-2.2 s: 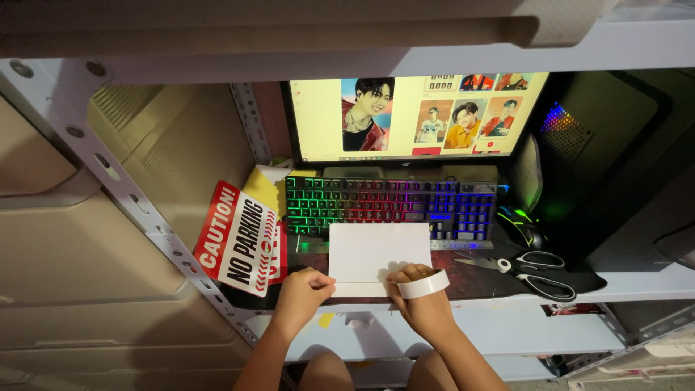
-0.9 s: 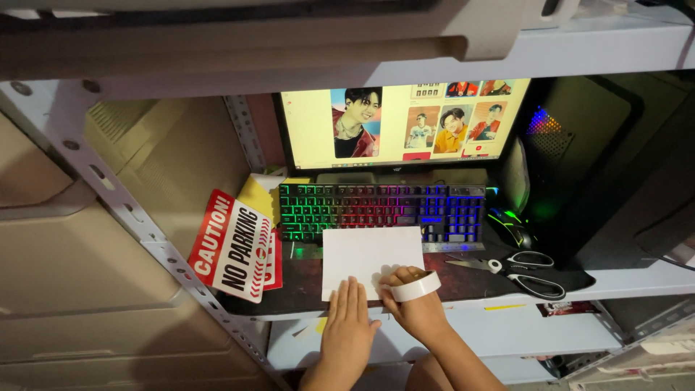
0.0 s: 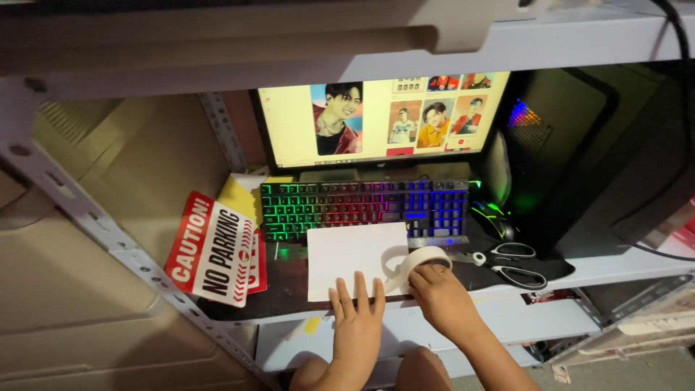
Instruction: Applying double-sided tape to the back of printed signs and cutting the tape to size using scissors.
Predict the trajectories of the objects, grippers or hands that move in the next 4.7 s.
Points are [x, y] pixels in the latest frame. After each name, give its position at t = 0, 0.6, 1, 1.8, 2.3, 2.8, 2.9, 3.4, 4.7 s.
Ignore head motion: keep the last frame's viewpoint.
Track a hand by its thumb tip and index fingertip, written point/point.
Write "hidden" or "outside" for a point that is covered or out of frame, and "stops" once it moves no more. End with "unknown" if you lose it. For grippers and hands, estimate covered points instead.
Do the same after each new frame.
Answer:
double-sided tape roll: [425, 266] [437, 265] [442, 265] [451, 268] [444, 259] [446, 262] [447, 262] [448, 263] [360, 227]
black and white scissors: [494, 262] [494, 262] [494, 262] [503, 267] [526, 320] [452, 347] [449, 342] [445, 335] [509, 285]
left hand: [371, 310]/[378, 281] [399, 305]/[396, 277] [410, 306]/[409, 276] [427, 294]/[426, 254] [425, 269]/[429, 275] [427, 270]/[434, 273] [427, 271]/[434, 274] [426, 269]/[434, 275] [346, 253]/[352, 249]
right hand: [411, 287]/[415, 286] [417, 287]/[428, 293] [430, 287]/[426, 285] [522, 281]/[512, 253] [523, 358]/[534, 348] [454, 385]/[473, 373] [445, 374]/[472, 376] [441, 364]/[471, 370] [501, 299]/[526, 316]

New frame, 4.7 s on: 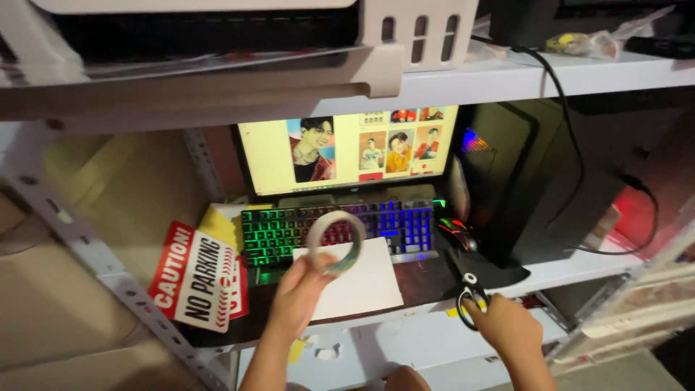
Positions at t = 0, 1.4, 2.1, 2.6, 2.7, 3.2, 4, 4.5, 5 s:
white-backed sign sheet: [350, 279] [341, 245] [346, 262] stops
double-sided tape roll: [336, 243] [308, 379] [336, 343] [329, 346] [330, 342] [373, 311] [385, 286] [388, 287] [383, 281]
black and white scissors: [470, 287] [463, 269] stops
left hand: [324, 268]/[329, 264] [284, 390]/[296, 384] [315, 359]/[326, 340] [308, 361]/[320, 341] [313, 355]/[325, 338] [343, 326]/[361, 323] [326, 301]/[329, 296] [331, 302]/[333, 295] [333, 304]/[335, 300]
right hand: [466, 301]/[490, 316] [358, 202]/[346, 198] [375, 280]/[365, 262] [376, 317]/[374, 307] [379, 315]/[382, 313] [394, 316]/[384, 321] [395, 288]/[383, 273] [390, 320]/[387, 298] [358, 300]/[361, 296]

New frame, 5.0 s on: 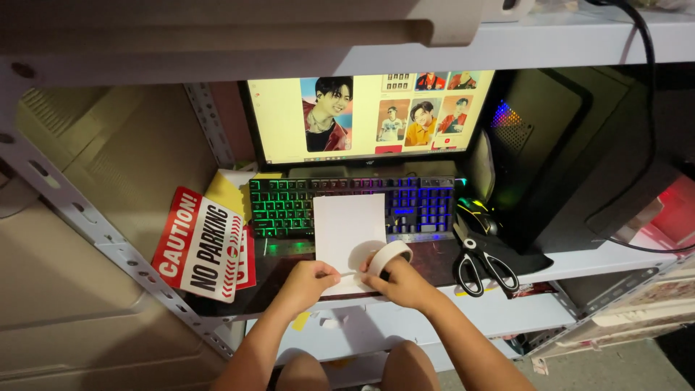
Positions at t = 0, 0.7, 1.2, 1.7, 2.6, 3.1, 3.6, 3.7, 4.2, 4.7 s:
double-sided tape roll: [390, 262] [400, 272] stops

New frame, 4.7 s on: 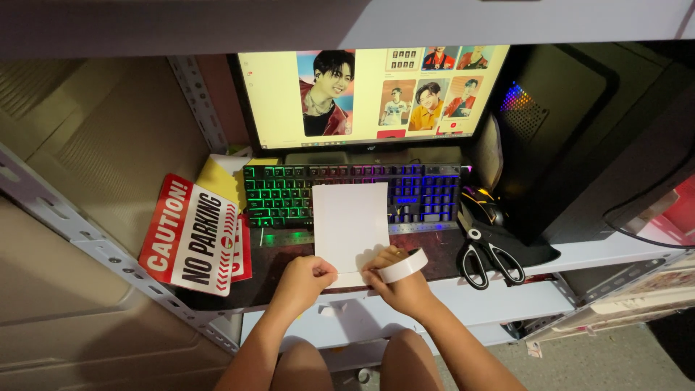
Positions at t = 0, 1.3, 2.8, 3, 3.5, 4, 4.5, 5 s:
double-sided tape roll: [403, 266] [409, 271] [406, 261] [405, 256] [403, 258] [403, 259] [396, 243] [387, 233]
black and white scissors: [481, 245] [481, 245] [487, 265] [489, 288] [416, 343] [402, 331] [421, 333] [497, 266]
left hand: [333, 277]/[335, 273] [356, 297]/[363, 277] [385, 280]/[384, 245] [393, 272]/[390, 269] [391, 274]/[391, 270] [391, 276]/[391, 273] [382, 261]/[387, 254] [371, 248]/[378, 241]
right hand: [364, 274]/[368, 274] [385, 293]/[373, 250] [489, 301]/[507, 270] [483, 331]/[498, 294] [418, 381]/[434, 338] [399, 361]/[423, 331] [419, 368]/[438, 332] [513, 291]/[510, 262]

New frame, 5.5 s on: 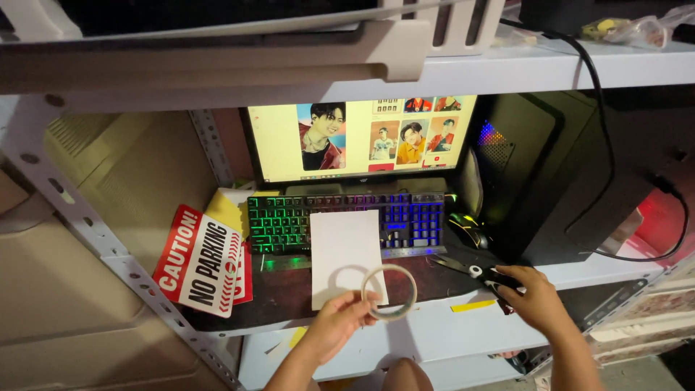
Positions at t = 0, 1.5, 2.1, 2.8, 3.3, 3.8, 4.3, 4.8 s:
white-backed sign sheet: [346, 258] [311, 240] [351, 250] [363, 258] stops
double-sided tape roll: [389, 292] [460, 350] [444, 322] [434, 312] [416, 317] [419, 290] [415, 279] [410, 269]
left hand: [369, 304]/[379, 298] [355, 222]/[355, 224] [329, 264]/[318, 257] [325, 279]/[316, 262] [375, 314]/[393, 326] [351, 288]/[354, 284] [348, 284]/[351, 281] [349, 283]/[352, 279]
right hand: [500, 288]/[496, 269] [472, 358]/[472, 364] [456, 330]/[453, 335] [445, 321]/[443, 322] [426, 329]/[421, 327] [432, 296]/[424, 289] [429, 307]/[433, 301] [394, 284]/[382, 267]

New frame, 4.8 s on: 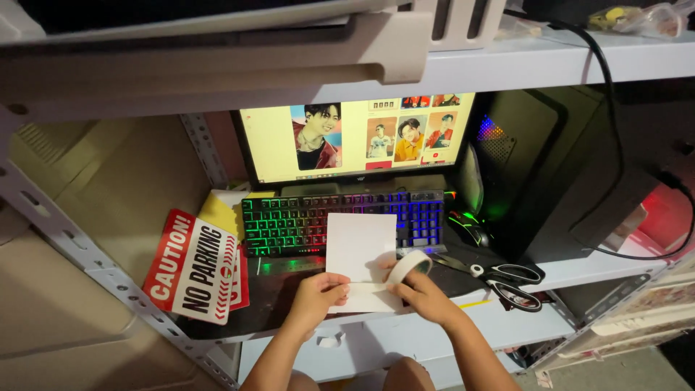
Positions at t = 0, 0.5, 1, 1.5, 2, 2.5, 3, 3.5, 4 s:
double-sided tape roll: [409, 270] [414, 288] [414, 295] [414, 296] stops
left hand: [346, 287]/[350, 282] [342, 292]/[346, 296] [342, 295]/[344, 301] [340, 296]/[343, 303] [339, 298]/[342, 303] stops
right hand: [393, 286]/[381, 269] [383, 296]/[388, 296] [381, 307]/[388, 306] [379, 308]/[388, 304] [378, 309]/[390, 311] [378, 309]/[388, 302] [378, 308]/[389, 304] [378, 308]/[387, 294] [379, 309]/[387, 294]

